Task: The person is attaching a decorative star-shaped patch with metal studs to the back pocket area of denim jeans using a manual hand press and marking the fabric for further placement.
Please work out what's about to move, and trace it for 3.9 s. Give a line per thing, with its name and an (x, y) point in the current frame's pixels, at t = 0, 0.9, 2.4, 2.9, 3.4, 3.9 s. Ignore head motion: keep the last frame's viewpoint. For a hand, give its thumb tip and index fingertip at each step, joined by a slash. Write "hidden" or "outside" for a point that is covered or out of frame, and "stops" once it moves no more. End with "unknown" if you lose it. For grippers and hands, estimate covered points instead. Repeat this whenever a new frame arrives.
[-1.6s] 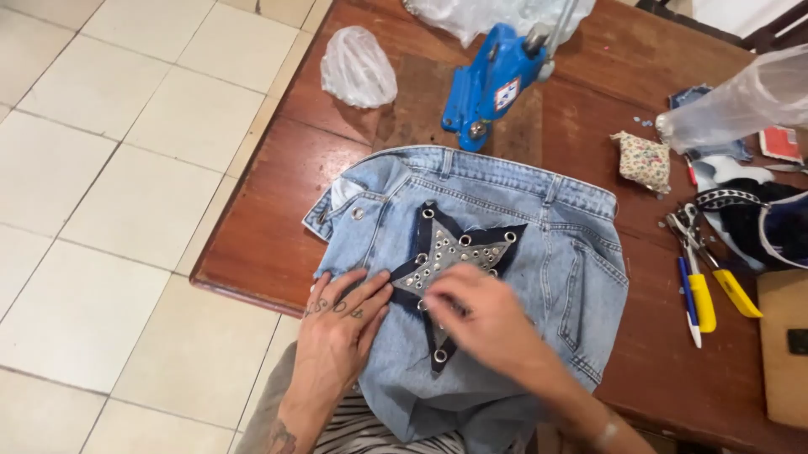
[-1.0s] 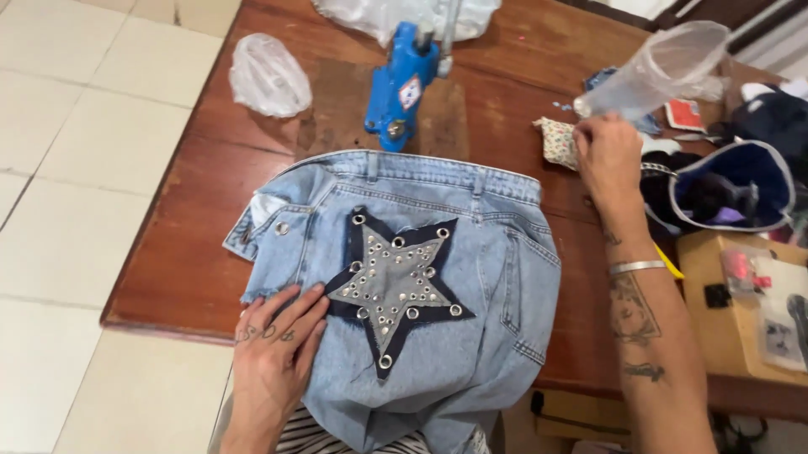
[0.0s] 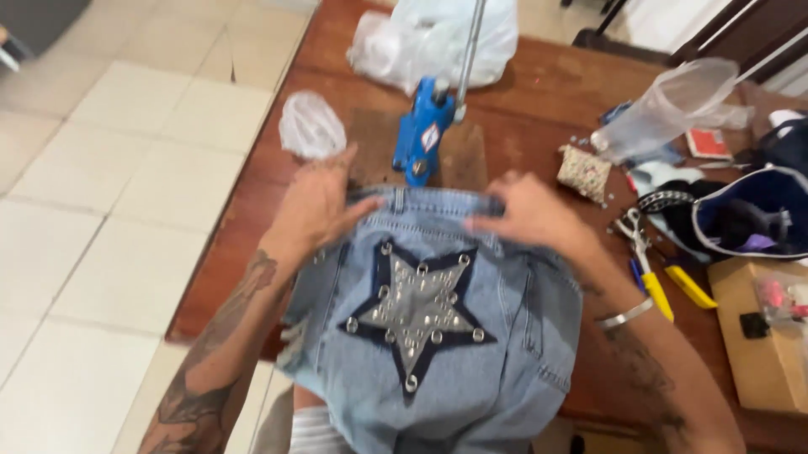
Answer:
denim jeans with star patch: (429, 322) (424, 217) (422, 225) (424, 210) (425, 206) (428, 202)
left hand: (375, 202)/(350, 149) (361, 82)/(356, 92) (412, 138)/(390, 149) (409, 180)/(418, 157) (419, 178)/(419, 148) (404, 169)/(403, 135)
right hand: (462, 230)/(487, 205) (461, 107)/(471, 108) (445, 157)/(444, 147) (426, 191)/(427, 167) (425, 187)/(428, 163) (471, 160)/(466, 146)

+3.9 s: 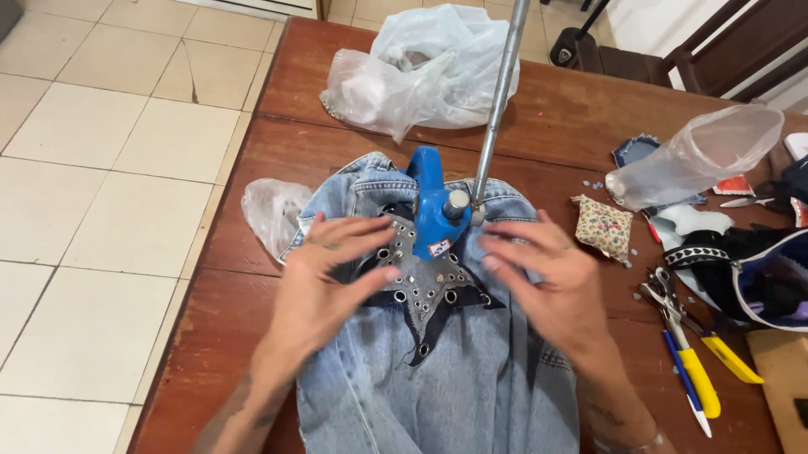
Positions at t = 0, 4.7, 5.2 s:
blue hand press on wooden base: (437, 206) (487, 265) (491, 279)
left hand: (402, 276)/(398, 232) (496, 187)/(473, 229) (502, 189)/(476, 229)

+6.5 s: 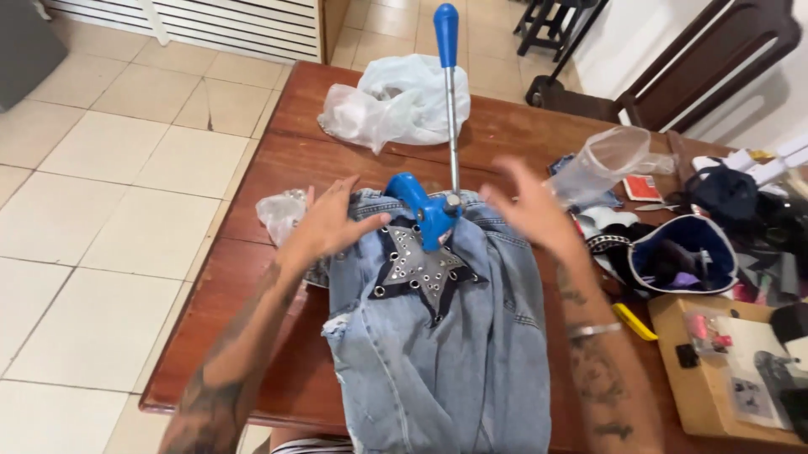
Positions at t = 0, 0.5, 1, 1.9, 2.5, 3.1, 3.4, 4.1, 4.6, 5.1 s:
denim jeans with star patch: (436, 322) (431, 317) (433, 333) (430, 364) (450, 390) (515, 384) (641, 437) (476, 396) (409, 400) (400, 385)
left hand: (395, 218)/(359, 179) (388, 220)/(383, 217) (394, 243)/(380, 239) (399, 284)/(396, 278) (402, 319)/(396, 309) outside/(581, 429) outside/(610, 350) (466, 349)/(443, 356) (389, 351)/(382, 349) (383, 353)/(382, 355)
right hand: (480, 187)/(492, 157) (453, 218)/(455, 210) (445, 236)/(457, 207) (466, 250)/(465, 237) (509, 298)/(511, 280) outside/(598, 413) outside (660, 359)/(599, 312) (368, 272)/(352, 269) (289, 219)/(293, 220)

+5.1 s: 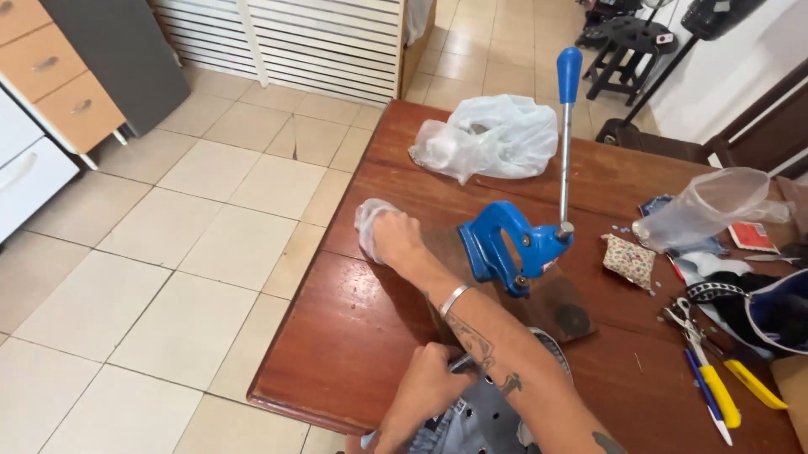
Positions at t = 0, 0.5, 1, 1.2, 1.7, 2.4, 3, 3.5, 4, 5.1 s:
denim jeans with star patch: (480, 414) (483, 430) (478, 430) (477, 428) (481, 418) (504, 414) (506, 435) (535, 425) (509, 403) (502, 350)
small metal eyelet: hidden hidden hidden hidden (391, 228) (542, 287) (535, 281) (535, 281) (535, 281) hidden
left hand: (473, 373)/(471, 376) (472, 374)/(467, 386) (471, 376)/(456, 386) (470, 373)/(465, 387) (471, 371)/(468, 383) (471, 371)/(465, 379) (482, 366)/(470, 379) (505, 302)/(501, 307) (497, 286)/(499, 289) (479, 231)/(479, 239)
right hand: (379, 238)/(382, 239) (388, 233)/(379, 241) (383, 233)/(378, 239) (389, 232)/(386, 233) (382, 238)/(384, 222) (533, 294)/(552, 288) (533, 326)/(549, 284) (618, 310)/(598, 305) (571, 293)/(560, 293) (538, 242)/(528, 237)

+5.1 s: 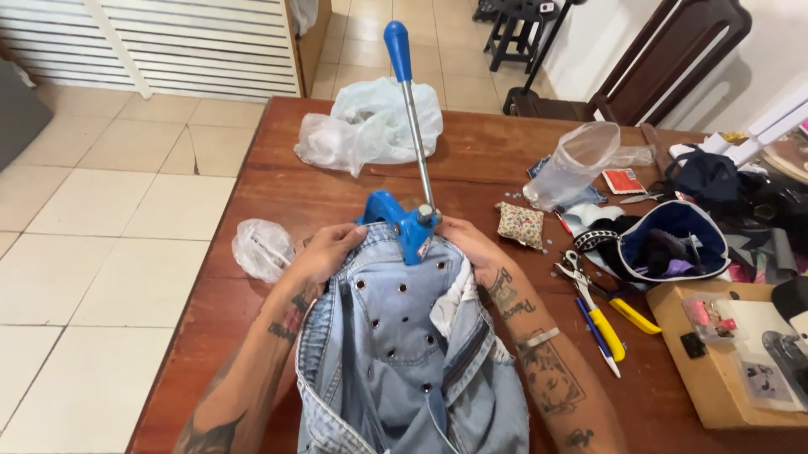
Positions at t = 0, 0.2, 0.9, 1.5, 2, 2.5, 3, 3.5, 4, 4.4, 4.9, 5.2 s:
denim jeans with star patch: (407, 343) (406, 342) (409, 344) (411, 343) (412, 340) (404, 344) (402, 340) (401, 342) (405, 327) (415, 320) (417, 310) (419, 302)
tall clear plastic bag: (572, 165) (572, 165) (572, 165) (572, 165) (572, 165) (572, 165) (572, 165) (572, 165) (572, 165) (572, 165) (573, 161) (549, 188)
left hand: (366, 227)/(371, 235) (367, 228)/(371, 237) (380, 267)/(373, 256) (385, 259)/(375, 254) (377, 235)/(369, 237) (366, 265)/(352, 257) (356, 266)/(337, 243) (419, 276)/(408, 262) (416, 274)/(408, 265) (421, 275)/(414, 265) (415, 277)/(407, 267) (415, 278)/(405, 272)
right hand: (423, 228)/(415, 224) (424, 236)/(417, 231) (421, 254)/(425, 220) (431, 274)/(436, 240) (428, 235)/(432, 209) (425, 226)/(428, 206) (420, 237)/(426, 211) (414, 236)/(425, 214) (492, 235)/(487, 226) (543, 194)/(540, 187) (609, 134)/(599, 128) (552, 189)/(550, 194)

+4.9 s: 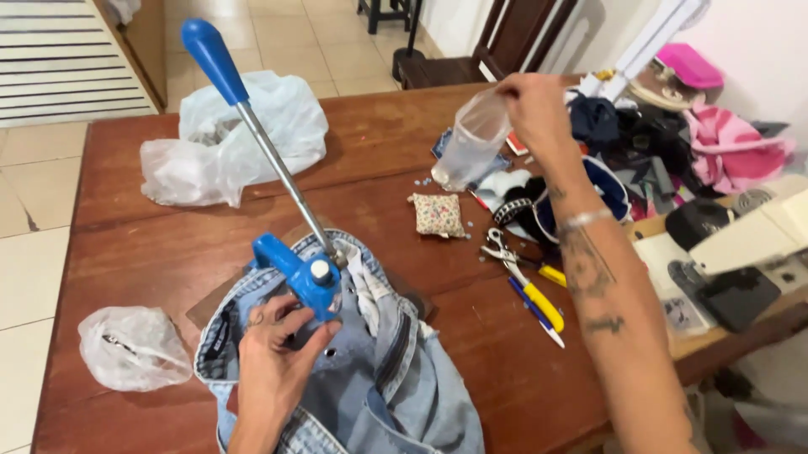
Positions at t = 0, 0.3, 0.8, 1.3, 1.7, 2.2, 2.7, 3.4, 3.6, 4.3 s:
denim jeans with star patch: (347, 366) (348, 354) (348, 370) (349, 378) (345, 405) (338, 414) (342, 409) (340, 418) (342, 420) (334, 399)
blue hand press on wooden base: (302, 274) (302, 274) (302, 274) (302, 274) (302, 274) (302, 274) (302, 274) (302, 274) (302, 274) (235, 367)
tall clear plastic bag: (472, 139) (455, 166) (444, 170) stops
left hand: (335, 328)/(323, 316) (336, 328)/(322, 321) (333, 330)/(320, 321) (334, 328)/(324, 315) (337, 333)/(321, 323) (334, 333)/(322, 321) (336, 338)/(324, 315) (339, 342)/(324, 313) (306, 322)/(293, 292) (428, 85)/(456, 178)
right hand: (501, 104)/(490, 99) (458, 167)/(457, 171) (452, 170)/(438, 176) (450, 176)/(444, 182) (408, 331)/(406, 326) (342, 328)/(336, 327) (334, 327)/(338, 322) (325, 340)/(326, 321) (333, 332)/(341, 317) (303, 300)/(306, 289)

